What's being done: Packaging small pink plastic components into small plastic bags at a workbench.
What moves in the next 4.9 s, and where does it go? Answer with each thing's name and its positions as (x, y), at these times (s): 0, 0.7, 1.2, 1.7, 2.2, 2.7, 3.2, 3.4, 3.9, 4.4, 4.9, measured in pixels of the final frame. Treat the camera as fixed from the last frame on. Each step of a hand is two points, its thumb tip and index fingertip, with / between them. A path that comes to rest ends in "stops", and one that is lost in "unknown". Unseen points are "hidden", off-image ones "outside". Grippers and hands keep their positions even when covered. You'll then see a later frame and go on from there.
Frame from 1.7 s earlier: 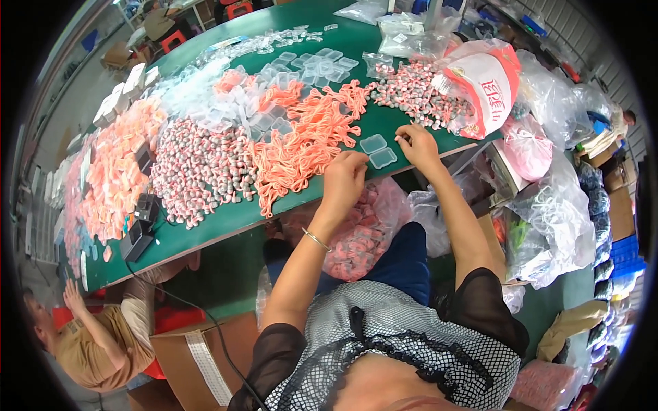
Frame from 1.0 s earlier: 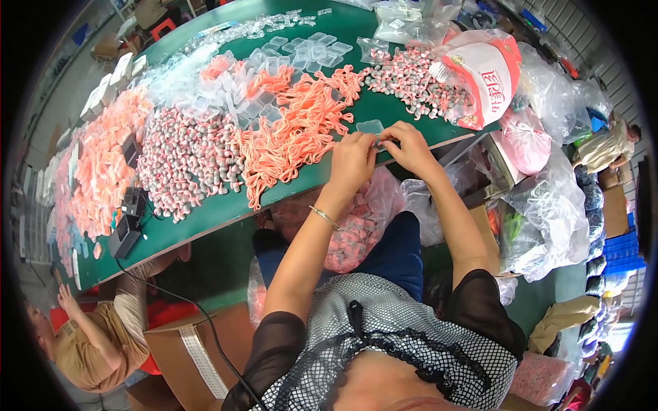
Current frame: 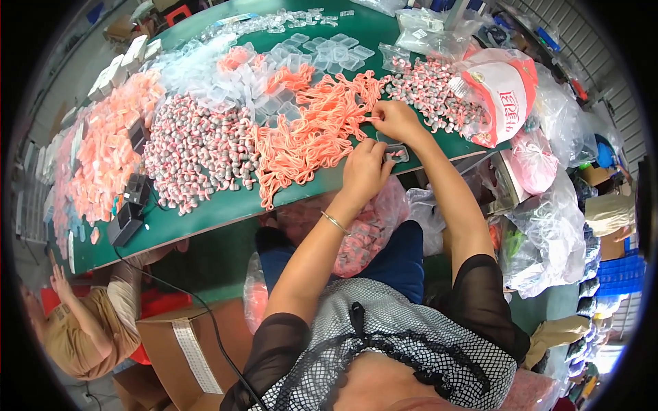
clear hinged plastic case: (394, 149) (390, 145) (392, 146) (393, 144) (395, 145) (393, 152) (392, 155) (393, 155) (393, 155) (392, 155) (398, 165)
coiled orange cord: (368, 119) (390, 145) (390, 151) (395, 153) (397, 152) (391, 154) (391, 155) (392, 155) (392, 153) (391, 155) hidden
right hand: (372, 121)/(376, 118) (401, 148)/(400, 143) (401, 148)/(398, 142) (403, 149)/(402, 146) (399, 138)/(398, 128) (406, 142)/(406, 136) (403, 160)/(405, 154) (403, 159)/(405, 153) (402, 161)/(404, 154) (403, 164)/(404, 156) (398, 170)/(399, 156)

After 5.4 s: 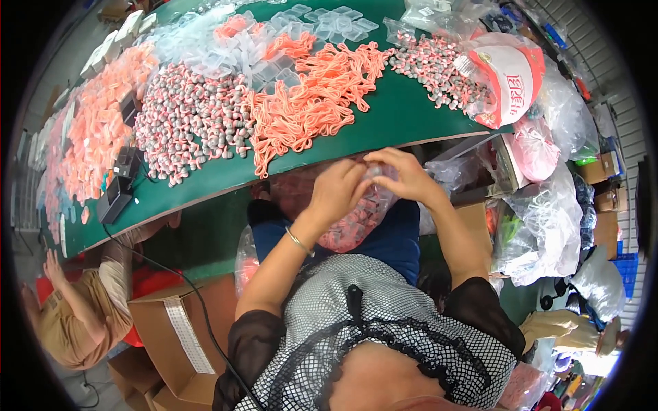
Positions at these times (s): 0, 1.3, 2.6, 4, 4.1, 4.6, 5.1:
clear hinged plastic case: hidden hidden (375, 97) (412, 106) (407, 105) stops
left hand: (369, 182)/(367, 173) (370, 152)/(375, 141) (364, 136)/(363, 127) (246, 140)/(242, 133) (233, 148)/(229, 141) (243, 148)/(238, 145) (237, 152)/(233, 149)
right hand: (378, 176)/(372, 159) (343, 42)/(344, 26) (378, 124)/(384, 94) (405, 141)/(404, 134) (399, 140)/(400, 135) (395, 139)/(394, 127) (440, 108)/(441, 105)

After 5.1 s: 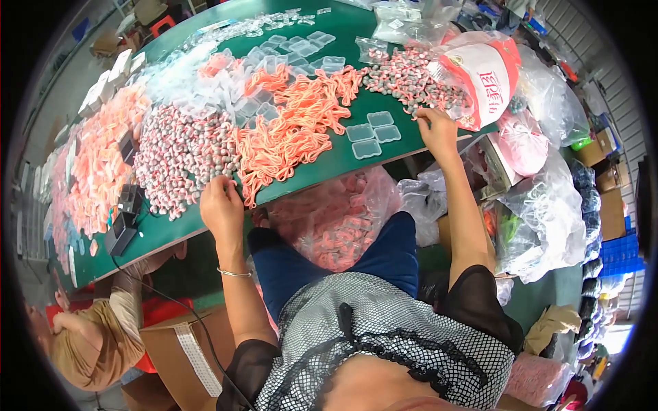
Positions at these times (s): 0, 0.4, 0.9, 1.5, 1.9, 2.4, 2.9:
coiled orange cord: hidden hidden hidden hidden hidden (355, 108) (361, 139)
pink and gray earplug: (233, 182) (266, 173) (310, 162) (363, 151) stops
left hand: (229, 185)/(226, 181) (335, 168)/(332, 163) (364, 150)/(359, 148) (367, 160)/(358, 144) (366, 162)/(357, 143) (368, 165)/(361, 146) (367, 165)/(357, 143)
right hand: (419, 119)/(419, 116) (408, 109)/(411, 105) (379, 145)/(380, 142) (380, 146)/(378, 141) (372, 134)/(373, 130) (354, 117)/(356, 115) (375, 144)/(371, 138)

